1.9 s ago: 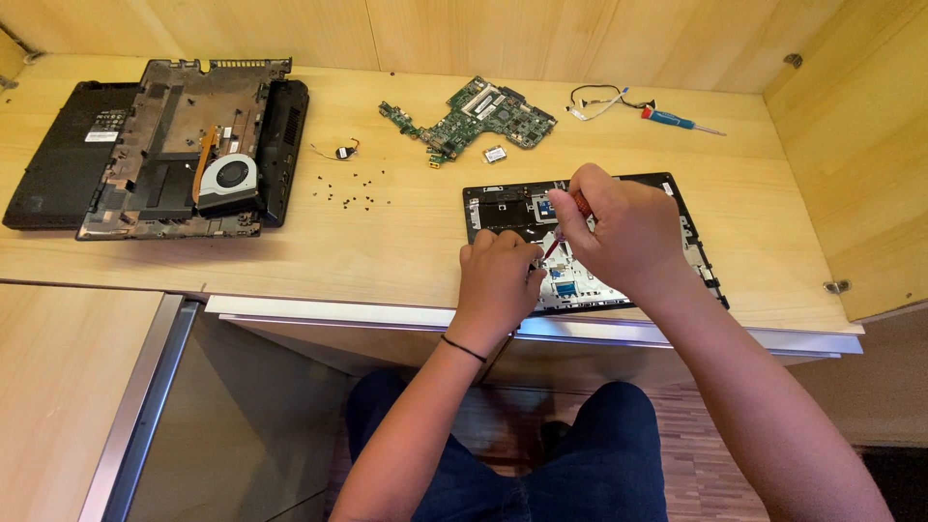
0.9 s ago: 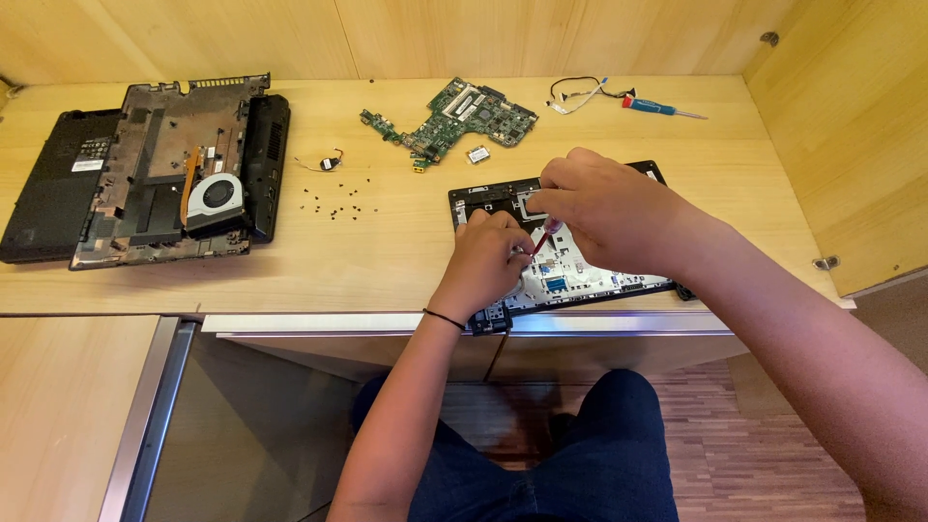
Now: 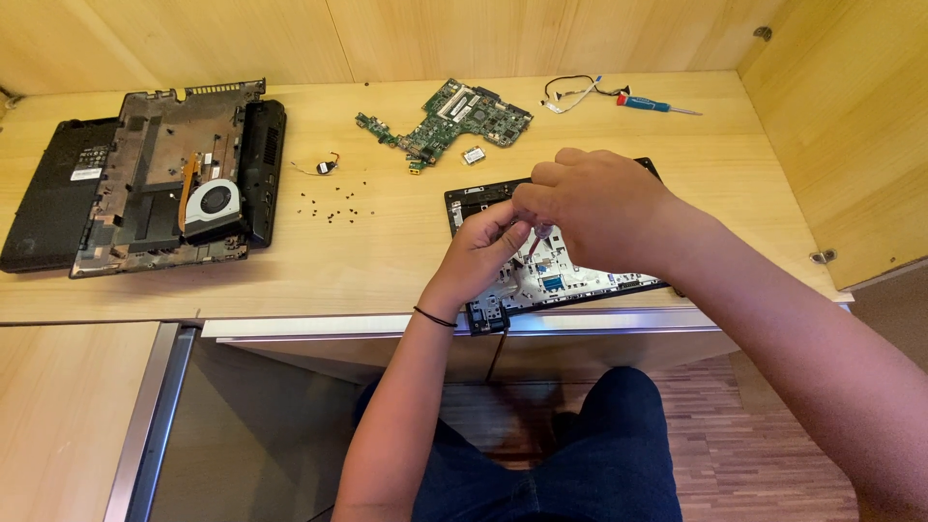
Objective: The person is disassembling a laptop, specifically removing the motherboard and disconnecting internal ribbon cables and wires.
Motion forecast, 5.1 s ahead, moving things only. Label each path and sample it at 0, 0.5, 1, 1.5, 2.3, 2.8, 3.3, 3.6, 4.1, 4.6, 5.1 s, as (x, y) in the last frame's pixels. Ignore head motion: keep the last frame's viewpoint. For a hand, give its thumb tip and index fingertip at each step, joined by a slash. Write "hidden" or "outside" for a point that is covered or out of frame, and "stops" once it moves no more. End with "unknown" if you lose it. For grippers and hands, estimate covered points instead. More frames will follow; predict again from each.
red-handled screwdriver: (539, 232) (533, 217) (524, 216) (536, 210) (538, 212) (566, 213) (562, 221) (557, 222) (543, 231) (530, 218) (526, 227)
left hand: (530, 224)/(547, 211) (565, 227)/(549, 205) (565, 234)/(545, 221) (551, 236)/(544, 219) (561, 242)/(554, 209) (511, 228)/(515, 221) (521, 238)/(532, 235) (521, 241)/(532, 237) (535, 232)/(549, 222) (560, 231)/(546, 204) (560, 232)/(544, 232)
right hand: (555, 219)/(542, 214) (540, 198)/(559, 195) (538, 199)/(560, 196) (535, 210)/(530, 183) (532, 215)/(548, 202) (571, 182)/(579, 192) (564, 193)/(573, 205) (557, 200)/(563, 209) (584, 207)/(559, 236) (539, 197)/(556, 197) (535, 207)/(552, 202)

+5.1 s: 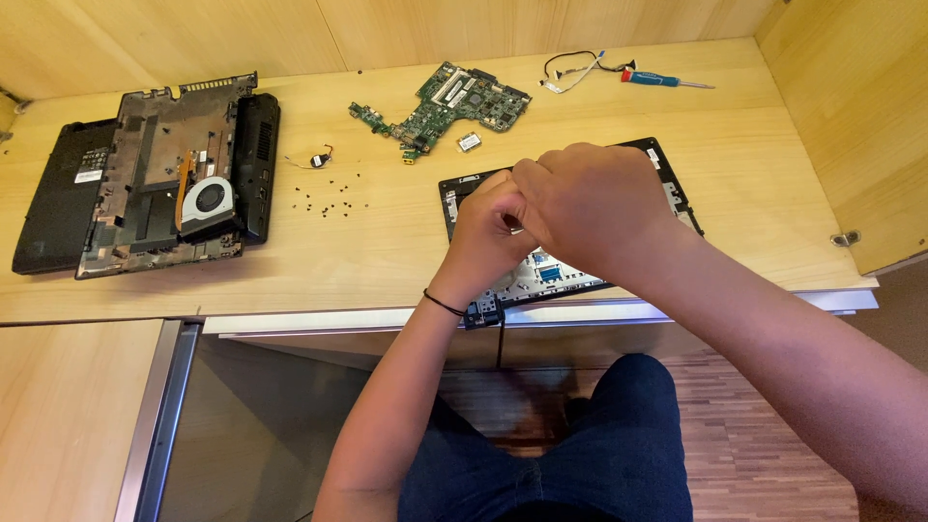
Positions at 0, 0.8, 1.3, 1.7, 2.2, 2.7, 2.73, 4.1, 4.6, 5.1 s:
red-handled screwdriver: (516, 218) (530, 226) (576, 192) (592, 187) (692, 190) (678, 191) (672, 195) (668, 187) (663, 178) (658, 185)
tiny black screw: hidden hidden hidden (529, 223) hidden hidden hidden hidden (410, 253) (410, 253)
left hand: (553, 222)/(537, 222) (529, 222)/(536, 222) (501, 232)/(510, 208) (522, 232)/(524, 224) (422, 258)/(425, 254) (411, 255)/(414, 251) (410, 255)/(413, 251) (672, 195)/(687, 179) (675, 188)/(678, 186) (681, 192)/(680, 187)
right hand: (522, 198)/(541, 191) (557, 211)/(534, 214) (593, 175)/(591, 164) (623, 170)/(618, 162) (712, 180)/(714, 175) (700, 179)/(691, 174) (702, 182)/(682, 184) (691, 190)/(664, 187) (706, 172)/(656, 161) (704, 174)/(683, 173)

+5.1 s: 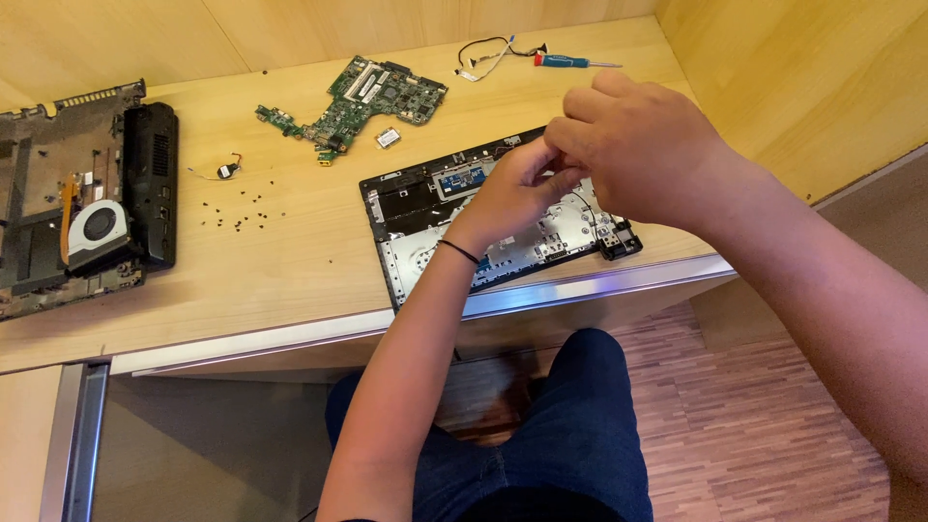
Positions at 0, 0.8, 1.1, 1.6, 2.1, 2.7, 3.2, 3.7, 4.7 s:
red-handled screwdriver: (563, 167) (560, 164) (561, 163) (564, 164) (566, 169) (563, 171) (560, 164) (562, 173) (594, 149)
left hand: (583, 172)/(583, 167) (579, 184)/(579, 167) (554, 172)/(583, 157) (557, 172)/(551, 166) (571, 168)/(574, 124) (562, 174)/(558, 172) (563, 185)/(578, 171) (572, 183)/(576, 172) (522, 207)/(523, 211)
right hand: (603, 153)/(583, 154) (566, 133)/(597, 139) (611, 146)/(580, 154) (608, 153)/(563, 154) (606, 153)/(565, 161) (595, 157)/(560, 158) (568, 146)/(571, 142) (566, 156)/(571, 146) (614, 113)/(616, 121)

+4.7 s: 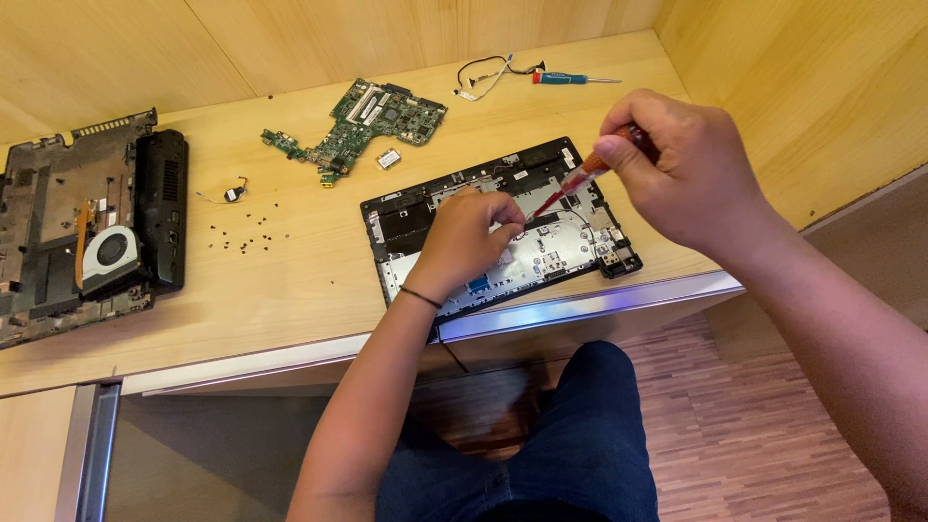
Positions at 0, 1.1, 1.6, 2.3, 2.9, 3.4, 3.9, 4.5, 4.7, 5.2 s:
red-handled screwdriver: (583, 175) (669, 220) (663, 223) (653, 221) (665, 223) (644, 231) (627, 234) (633, 219) stops
tiny black screw: (523, 225) hidden hidden (329, 283) stops
left hand: (518, 228)/(518, 232) (285, 301)/(289, 301) (319, 290)/(322, 290) (440, 299)/(459, 293) (547, 316)/(564, 309) (555, 315)/(568, 312) (625, 228)/(631, 235) (659, 234)/(656, 206) (649, 228)/(642, 223) (640, 233)/(638, 223)
right hand: (602, 140)/(604, 147) (691, 195)/(693, 195) (687, 197)/(691, 194) (676, 198)/(670, 197) (684, 206)/(681, 201) (681, 215)/(647, 225) (631, 220)/(637, 220) (632, 182)/(680, 187) (676, 213)/(631, 207) (650, 212)/(639, 203)

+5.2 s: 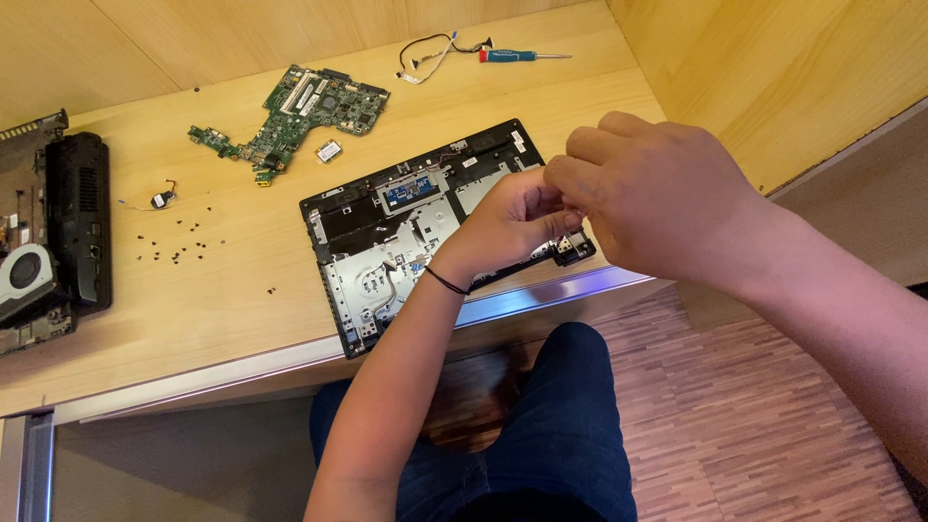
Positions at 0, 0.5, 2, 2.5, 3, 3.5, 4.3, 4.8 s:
red-handled screwdriver: (568, 206) (570, 203) (606, 200) (625, 182) (637, 208) (623, 210) (578, 225) (575, 202)
tiny black screw: hidden hidden hidden (551, 220) hidden hidden (236, 303) (236, 303)
left hand: (581, 220)/(580, 209) (597, 212)/(586, 203) (565, 210)/(582, 177) (548, 226)/(552, 225) (230, 303)/(235, 299) (241, 306)/(243, 302) (549, 239)/(567, 208) (597, 221)/(592, 208)
right hand: (590, 197)/(578, 189) (616, 191)/(575, 189) (604, 187)/(624, 185) (649, 156)/(654, 159) (648, 189)/(658, 193) (635, 192)/(644, 197) (572, 210)/(586, 205) (588, 216)/(581, 190)

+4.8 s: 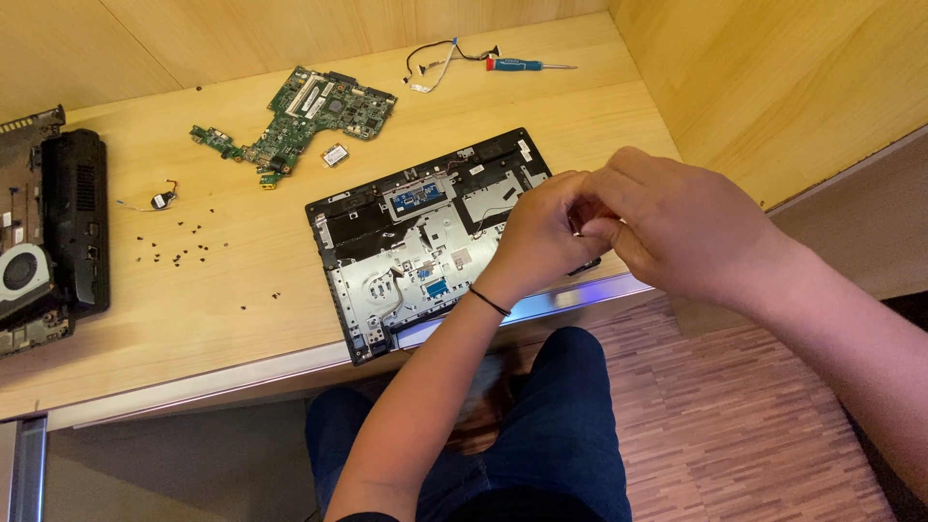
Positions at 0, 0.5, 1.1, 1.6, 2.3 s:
red-handled screwdriver: (586, 215) (601, 207) (605, 221) (610, 218) (635, 199)
left hand: (606, 233)/(602, 220) (620, 229)/(631, 210) (634, 243)/(625, 212) (623, 236)/(630, 213) (561, 247)/(571, 224)
right hand: (598, 229)/(592, 203) (602, 217)/(617, 196) (608, 188)/(653, 200) (661, 206)/(602, 204) (678, 178)/(661, 172)

